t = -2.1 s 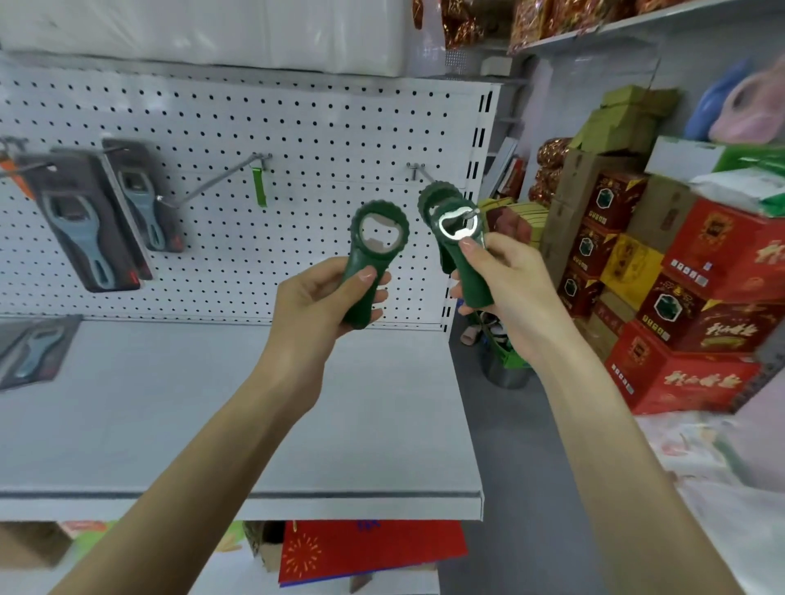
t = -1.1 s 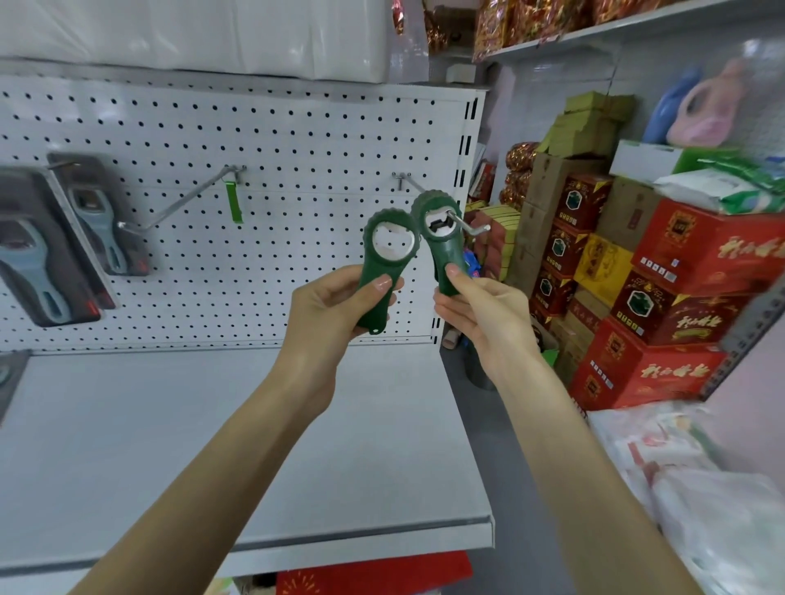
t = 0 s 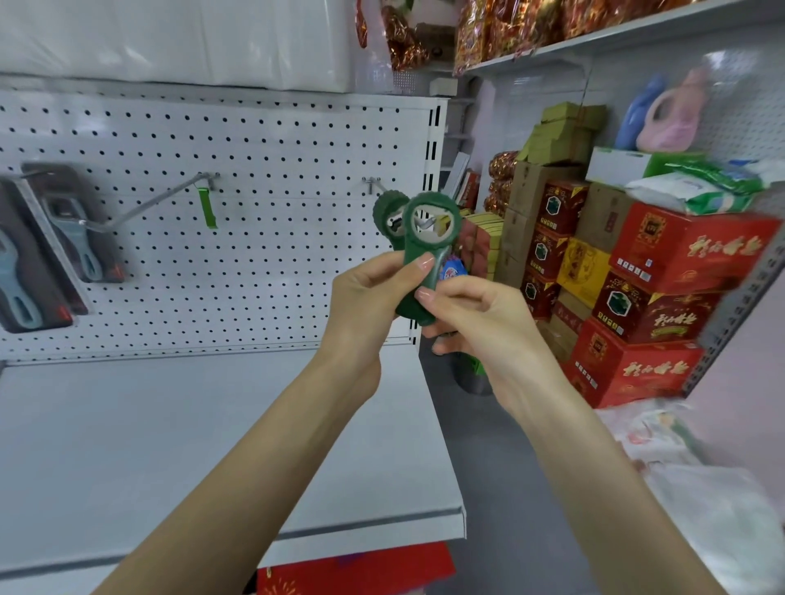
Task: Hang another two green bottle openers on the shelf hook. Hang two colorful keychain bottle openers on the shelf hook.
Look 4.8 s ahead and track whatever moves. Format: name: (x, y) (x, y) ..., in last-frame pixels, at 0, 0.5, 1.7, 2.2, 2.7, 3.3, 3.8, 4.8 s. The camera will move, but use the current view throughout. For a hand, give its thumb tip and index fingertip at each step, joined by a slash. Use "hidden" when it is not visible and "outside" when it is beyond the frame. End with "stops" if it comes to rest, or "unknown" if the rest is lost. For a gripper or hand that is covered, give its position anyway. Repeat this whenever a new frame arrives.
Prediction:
green bottle opener: (424, 252) (417, 251) (403, 246) (406, 244) (406, 244) hidden hidden hidden
left hand: (428, 263)/(438, 265) (425, 259)/(433, 261) (401, 249)/(407, 261) (386, 287)/(386, 299) (149, 412)/(154, 354) outside outside outside
right hand: (416, 289)/(418, 298) (423, 281)/(423, 289) (411, 267)/(413, 281) (421, 303)/(426, 316) (238, 394)/(244, 343) outside outside outside

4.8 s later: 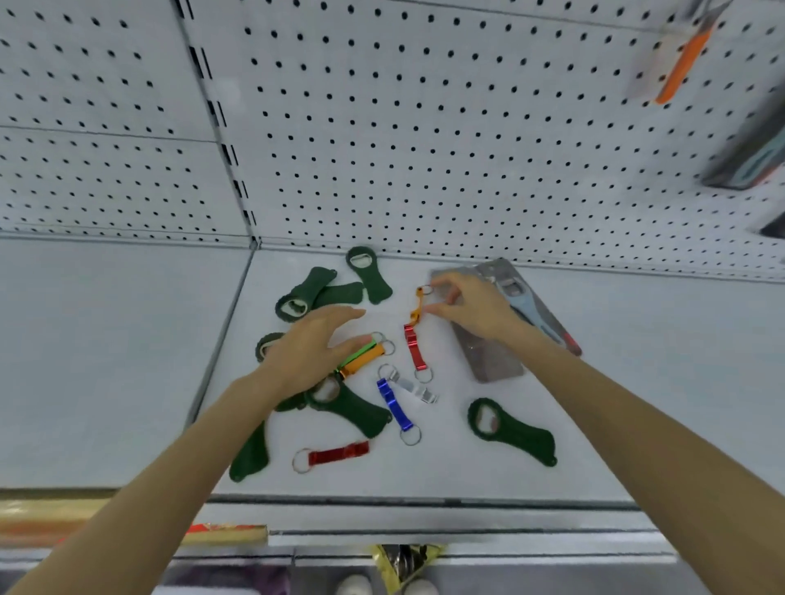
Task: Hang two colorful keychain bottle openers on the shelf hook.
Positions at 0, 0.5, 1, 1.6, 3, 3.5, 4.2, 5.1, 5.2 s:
orange keychain bottle opener: (417, 307) (418, 308) (418, 293) (412, 291) (344, 361) (334, 372) (380, 373) (616, 573) outside
red keychain bottle opener: (415, 348) (415, 348) (415, 348) (415, 348) (414, 346) (411, 343) (436, 337) (676, 540) outside
left hand: (368, 336)/(363, 307) (362, 340)/(361, 316) (376, 301)/(372, 278) (405, 279)/(415, 266) (337, 331)/(353, 330) (325, 341)/(341, 337) (372, 332)/(389, 339) (605, 516)/(625, 532) (666, 582)/outside
right hand: (424, 306)/(430, 282) (424, 289)/(427, 289) (426, 269)/(426, 272) (405, 254)/(404, 257) (406, 331)/(408, 317) (405, 331)/(408, 321) (457, 330)/(454, 322) (695, 544)/(700, 538) outside

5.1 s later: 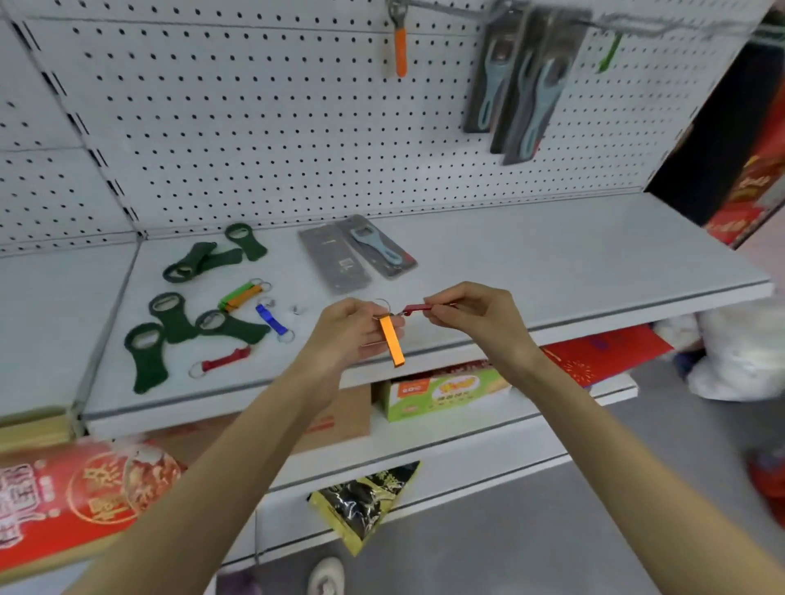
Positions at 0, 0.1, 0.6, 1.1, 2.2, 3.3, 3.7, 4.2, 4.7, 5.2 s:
orange keychain bottle opener: (391, 340) (427, 362) (578, 473) (627, 484) (742, 278) outside (771, 90) (735, 88) (711, 85) (702, 96)
red keychain bottle opener: (417, 308) (453, 333) (628, 457) (678, 481) outside outside outside outside outside outside
left hand: (377, 307)/(387, 310) (413, 330)/(422, 333) (554, 433)/(575, 445) (618, 443)/(639, 450) (736, 236)/(766, 246) outside outside (742, 43)/(751, 46) (715, 43)/(725, 44) (702, 57)/(718, 56)
right hand: (433, 311)/(430, 303) (464, 333)/(462, 329) (612, 454)/(605, 425) (645, 461)/(634, 443) (760, 248)/(762, 253) outside outside (766, 47)/(766, 49) (748, 55)/(754, 52) (732, 71)/(728, 66)

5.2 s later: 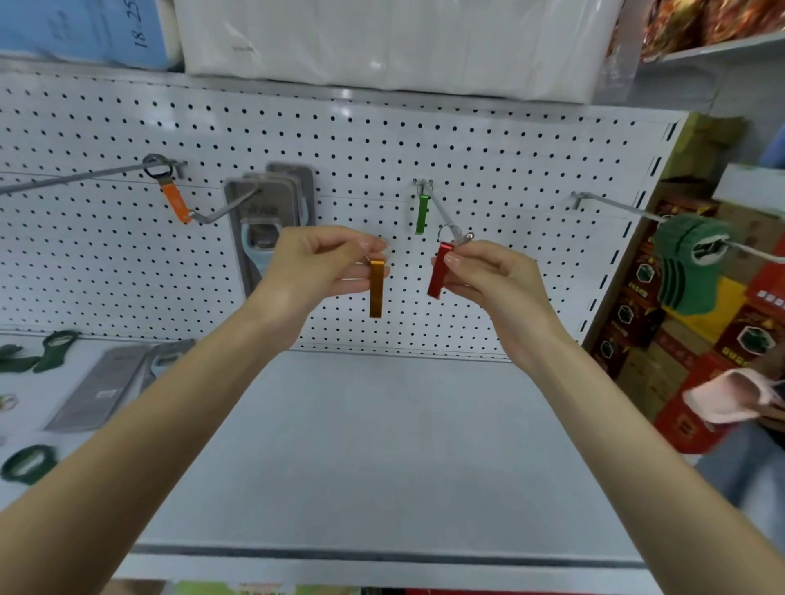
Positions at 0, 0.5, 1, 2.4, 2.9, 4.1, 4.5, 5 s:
orange keychain bottle opener: (377, 287) (366, 292) (343, 297) (401, 287) (442, 279) stops
red keychain bottle opener: (439, 270) (436, 265) (420, 242) (445, 247) stops
left hand: (364, 243)/(384, 243) (354, 247)/(373, 249) (330, 252)/(346, 255) (387, 233)/(411, 238) (447, 221)/(472, 223) (444, 221)/(457, 218) (437, 226)/(449, 219) (414, 235)/(423, 234)
right hand: (447, 259)/(443, 252) (440, 247)/(438, 245) (424, 234)/(423, 229) (459, 286)/(444, 285) (437, 310)/(437, 310) (447, 302)/(444, 302) (442, 299)/(438, 300) (432, 301)/(429, 298)

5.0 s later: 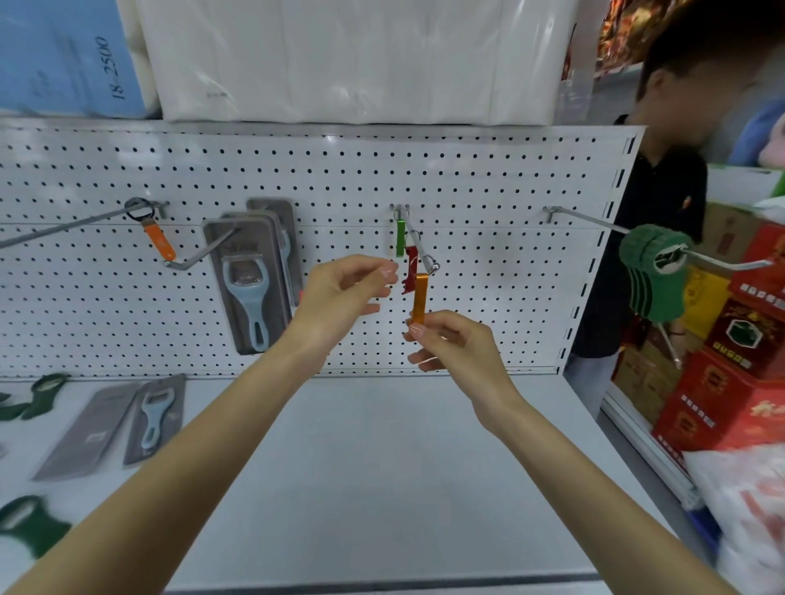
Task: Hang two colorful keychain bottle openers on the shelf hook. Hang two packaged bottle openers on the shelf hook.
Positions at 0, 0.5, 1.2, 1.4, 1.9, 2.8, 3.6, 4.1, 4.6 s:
packaged light blue bottle opener: (155, 418) (155, 418) (155, 418) (155, 418) (155, 418) (152, 418) (142, 419) (33, 435) outside
packaged light blue bottle opener: (90, 431) (90, 431) (90, 431) (90, 431) (90, 431) (94, 425) (79, 426) (24, 440) outside
left hand: (387, 264)/(396, 262) (344, 385)/(334, 324) (0, 469)/(16, 420) outside (38, 443)/(65, 414) (53, 424)/(65, 412) (29, 443)/(53, 426) outside outside
right hand: (411, 326)/(408, 323) (394, 388)/(398, 334) (107, 452)/(150, 404) (94, 447)/(144, 413) (138, 434)/(156, 436) (155, 439)/(174, 415) (136, 442)/(183, 432) (15, 483)/(64, 459) outside/(29, 515)

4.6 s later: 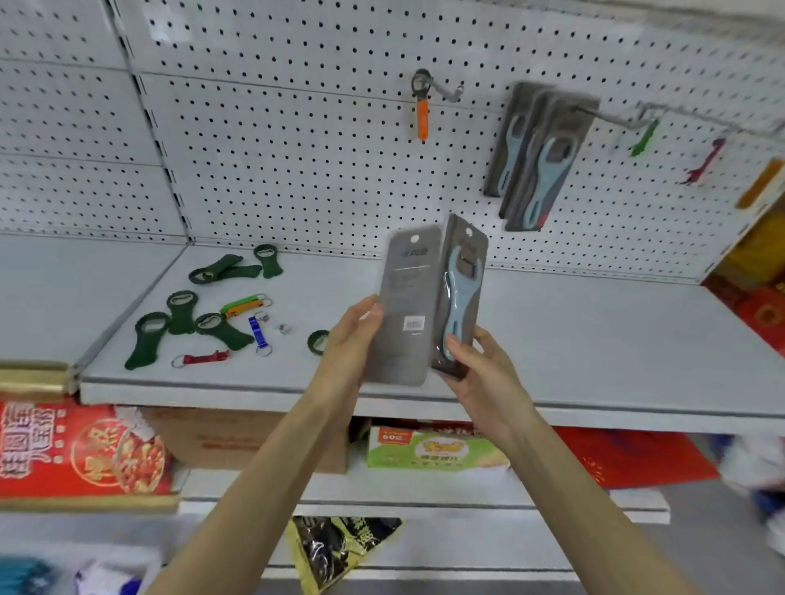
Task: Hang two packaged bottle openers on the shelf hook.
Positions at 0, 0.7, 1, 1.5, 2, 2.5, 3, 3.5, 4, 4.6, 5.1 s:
packaged light blue bottle opener: (460, 296) (637, 352) (675, 275) (644, 214) (600, 201) (582, 188) (584, 189) (614, 109) stops
packaged light blue bottle opener: (404, 305) (471, 361) (500, 321) (491, 240) (479, 238) (481, 251) (478, 267) (583, 225) (632, 205) (590, 226) (564, 206)
left hand: (382, 304)/(389, 294) (481, 369)/(497, 370) (547, 366)/(541, 337) (514, 284)/(518, 260) (504, 276)/(500, 251) (512, 283)/(500, 255) (510, 301)/(488, 272) (608, 269)/(606, 231) (663, 247)/(650, 221) (601, 225)/(605, 233) (569, 218)/(572, 220)
right hand: (445, 339)/(444, 323) (616, 420)/(618, 380) (656, 336)/(674, 309) (626, 261)/(642, 246) (584, 243)/(580, 244) (558, 234)/(545, 238) (566, 239)/(549, 249) (650, 277)/(586, 288) (653, 285)/(658, 300) (605, 286)/(591, 287) (575, 261)/(567, 261)

